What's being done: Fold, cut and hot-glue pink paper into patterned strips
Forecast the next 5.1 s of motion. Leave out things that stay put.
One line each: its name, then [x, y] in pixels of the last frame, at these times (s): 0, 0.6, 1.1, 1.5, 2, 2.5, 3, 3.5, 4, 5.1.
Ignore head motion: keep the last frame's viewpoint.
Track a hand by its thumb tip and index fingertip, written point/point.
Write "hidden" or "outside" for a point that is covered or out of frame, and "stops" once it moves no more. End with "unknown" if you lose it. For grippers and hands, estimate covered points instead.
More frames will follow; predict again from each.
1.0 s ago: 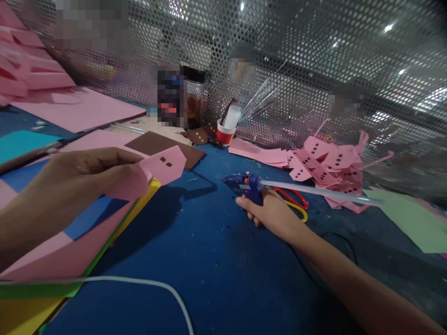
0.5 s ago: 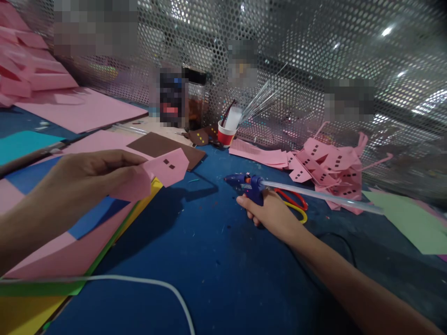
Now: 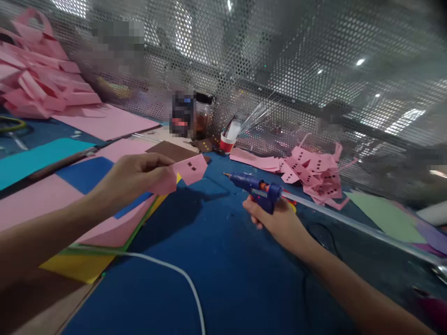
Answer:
pink paper strip with brown dots: [182, 173] [194, 194] [196, 195] [196, 195] [196, 195] stops
blue hot glue gun: [260, 191] [250, 243] [244, 253] [246, 246] [246, 239] stops
left hand: [174, 171]/[177, 168] [185, 192]/[192, 188] [187, 189]/[195, 184] [187, 190]/[195, 184] [186, 190]/[194, 185] [186, 191]/[193, 188] stops
right hand: [244, 201]/[247, 205] [242, 261]/[246, 251] [253, 269]/[244, 252] [247, 259]/[245, 245] [245, 255]/[244, 241] [236, 254]/[243, 249] [238, 253]/[243, 241] [239, 254]/[243, 243] [239, 255]/[242, 241] [244, 254]/[245, 244]

